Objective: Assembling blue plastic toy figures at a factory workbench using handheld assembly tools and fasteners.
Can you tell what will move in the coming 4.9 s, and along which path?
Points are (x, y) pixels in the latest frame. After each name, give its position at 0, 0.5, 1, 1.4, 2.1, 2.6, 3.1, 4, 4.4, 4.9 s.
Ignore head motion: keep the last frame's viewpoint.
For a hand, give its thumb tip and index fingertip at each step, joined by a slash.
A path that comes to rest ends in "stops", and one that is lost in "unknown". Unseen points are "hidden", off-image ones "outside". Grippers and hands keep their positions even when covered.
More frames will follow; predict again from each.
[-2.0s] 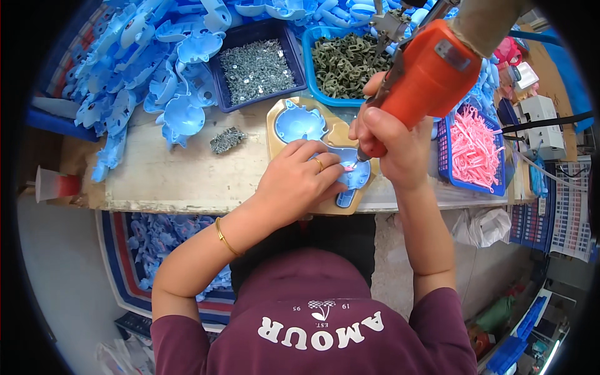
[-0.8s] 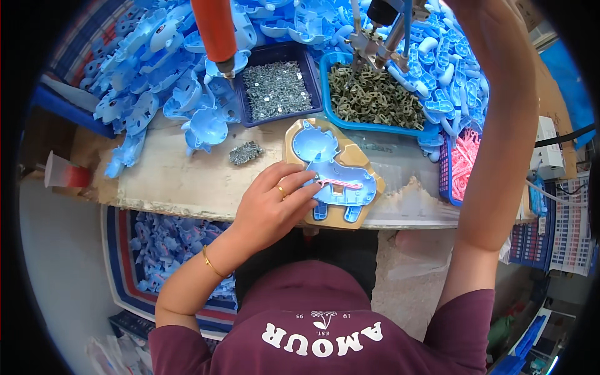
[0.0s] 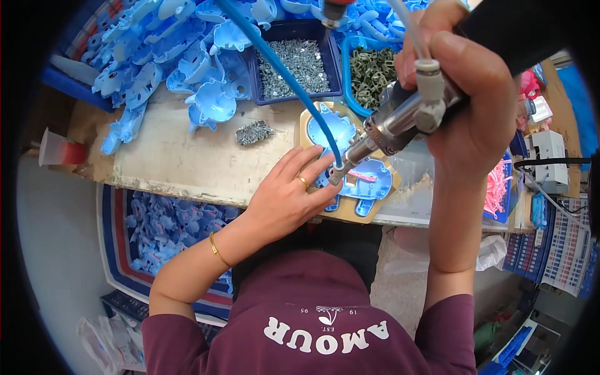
black and steel pneumatic screwdriver: (441, 89) (488, 98) (456, 101) (435, 94) (485, 65) outside stops
blue animal-shaped toy shell: (349, 161) (351, 160) (356, 168) (351, 162) (347, 159) (328, 182) hidden hidden hidden hidden
small blue toy leg: hidden hidden hidden hidden hidden hidden (459, 116) (372, 191) (331, 177) (334, 189)
small blue toy leg: hidden hidden hidden hidden hidden hidden hidden hidden (387, 183) (371, 204)
left hand: (323, 202)/(335, 185) (329, 174)/(334, 163) (337, 165)/(334, 161) (320, 161)/(328, 158) (250, 137)/(247, 134) (296, 219)/(308, 206) (216, 243)/(224, 195) (358, 222)/(372, 208) (329, 213)/(337, 193) (227, 126)/(230, 107)
right hand: (442, 32)/outside (526, 56)/(504, 9) (511, 87)/(489, 39) (414, 66)/(406, 54) unknown

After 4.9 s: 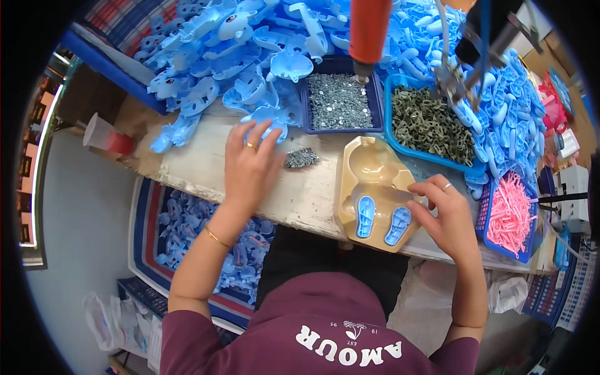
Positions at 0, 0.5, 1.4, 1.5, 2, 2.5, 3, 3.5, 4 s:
blue animal-shaped toy shell: (272, 117) (283, 163) (381, 190) (384, 191) (381, 192) (380, 190) (377, 188) (370, 186) (370, 186)
small olive plastic clip: hidden hidden hidden hidden hidden hidden (434, 153) (398, 203) (394, 208)
left hand: (275, 148)/(279, 132) (219, 189)/(221, 179) (377, 229)/(399, 192) (383, 229)/(403, 192) (384, 228)/(402, 195) (383, 228)/(400, 196) (395, 214)/(407, 182) (396, 213)/(399, 196) (392, 204)/(396, 199)
right hand: (413, 206)/(414, 191) (374, 207)/(375, 172) (402, 235)/(411, 196) (403, 231)/(413, 194) (402, 236)/(412, 206) (425, 139)/(421, 132) (442, 148)/(433, 142) (445, 208)/(444, 199) (505, 191)/(507, 187)

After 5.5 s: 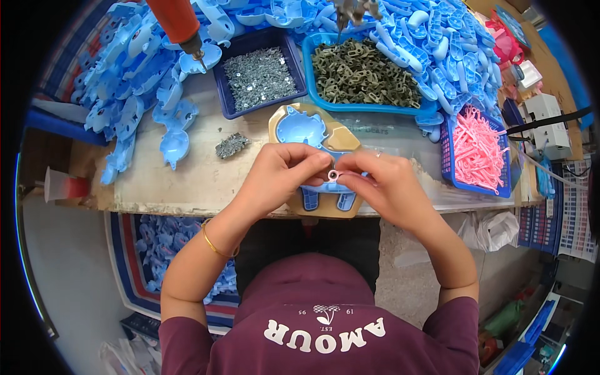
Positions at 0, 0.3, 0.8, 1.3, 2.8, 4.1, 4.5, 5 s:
orange electric screwdriver: (176, 21) (176, 21) (176, 21) (176, 21) (176, 21) outside outside (386, 27)
blue animal-shaped toy shell: (314, 150) (314, 150) (311, 158) (312, 156) (316, 159) (322, 158) stops
small olive plastic clip: (329, 166) (307, 166) (307, 166) hidden hidden (310, 166) (310, 166) hidden
pink plastic lever with ring: (337, 175) (315, 173) (313, 173) hidden (329, 170) stops
left hand: (322, 155)/(328, 158) (278, 135)/(286, 126) (291, 166)/(294, 157) (303, 193)/(307, 175) (310, 202)/(310, 172) (273, 87)/(272, 86) (283, 91)/(282, 85) (329, 159)/(317, 149)
right hand: (344, 179)/(345, 172) (318, 177)/(319, 168) (317, 176)/(319, 167) (319, 176)/(317, 168) (348, 176)/(352, 171) (237, 15)/(256, 0) (273, 11)/outside (297, 61)/(293, 40)

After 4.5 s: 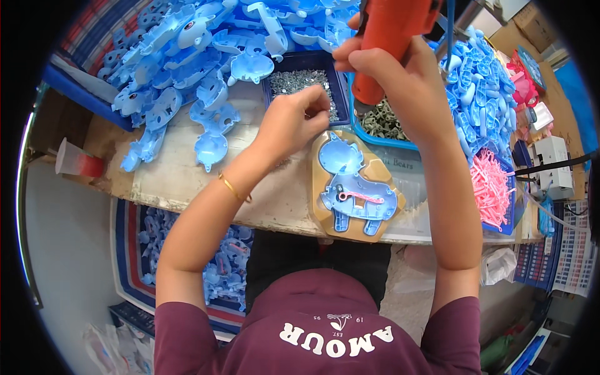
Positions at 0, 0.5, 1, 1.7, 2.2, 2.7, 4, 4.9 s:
orange electric screwdriver: (389, 33) (441, 85) (457, 123) (445, 132) outside stops
black and steel pneumatic screwdriver: (418, 83) (418, 83) (418, 83) (418, 83) (418, 83) (449, 69) (440, 45) (440, 45)
blue animal-shaped toy shell: (351, 184) (354, 186) (355, 181) (355, 180) (349, 184) (351, 184) (267, 244) hidden
small blue toy leg: (341, 222) (341, 222) (341, 222) (341, 222) (341, 222) (341, 222) (254, 284) hidden
small blue toy leg: (371, 227) (371, 227) (371, 227) (371, 227) (371, 227) (371, 227) (309, 284) hidden
pink plastic lever with ring: (361, 197) (361, 197) (361, 197) (361, 197) (361, 197) (361, 197) (292, 251) hidden
left hand: (326, 115)/(325, 109) (362, 186)/(353, 175) (365, 214)/(362, 189) (360, 217)/(360, 198) (336, 206)/(337, 190) (327, 220)/(342, 202) (241, 263)/(244, 251) (364, 237)/(385, 224)
right hand: (352, 47)/(354, 20) (377, 106)/(367, 81) (398, 149)/(395, 121) (397, 148)/(401, 135) (486, 28)/(467, 32) (517, 12)/outside (469, 60)/(466, 51) (400, 184)/(388, 184)

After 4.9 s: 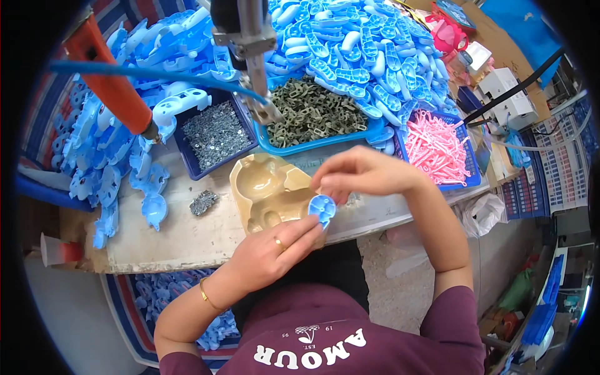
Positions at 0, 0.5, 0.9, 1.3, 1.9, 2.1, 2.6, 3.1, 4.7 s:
small blue toy leg: (322, 210) (299, 219) (302, 211) (294, 225) outside outside hidden hidden hidden
small blue toy leg: hidden hidden (374, 108) (350, 145) (304, 214) (299, 211) (312, 214) (299, 216) (272, 223)
left hand: (306, 248)/(319, 229) (297, 254)/(302, 236) (303, 247)/(307, 228) (302, 239)/(278, 188) (163, 337)/(167, 326) outside (129, 307)/(128, 304) (210, 247)/(211, 245) (281, 256)/(281, 235)
right hand: (323, 185)/(315, 189) (400, 78)/(405, 70) (379, 120)/(379, 106) (308, 228)/(291, 213) (283, 191)/(272, 186) (267, 193)/(258, 188) (298, 196)/(297, 194) (406, 109)/(406, 103) (314, 229)/(304, 201)

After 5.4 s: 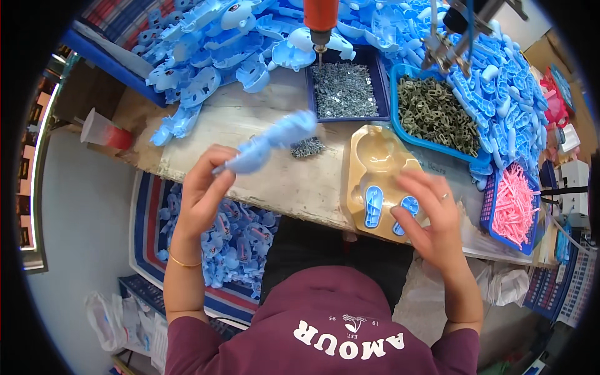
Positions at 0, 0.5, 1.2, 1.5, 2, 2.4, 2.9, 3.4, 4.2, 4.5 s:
blue animal-shaped toy shell: (267, 143) (386, 174) (390, 181) (389, 180) (388, 180) (388, 178) (382, 175) stops
small olive plastic clip: hidden hidden hidden hidden hidden (455, 130) (397, 183) stops
left hand: (232, 176)/(237, 170) (348, 205)/(370, 164) (390, 218)/(406, 178) (388, 217)/(404, 179) (387, 219)/(400, 183) (390, 209)/(409, 174) (395, 186)/(395, 180) (392, 192)/(392, 186) (392, 174)/(391, 175) (393, 177)/(391, 180)
right hand: (395, 209)/(398, 182) (390, 212)/(384, 190) (406, 223)/(418, 184) (406, 220)/(416, 184) (440, 113)/(441, 107) (462, 125)/(453, 121) (488, 180)/(486, 171) (510, 188)/(516, 188) (412, 204)/(410, 191) (408, 196)/(412, 186)

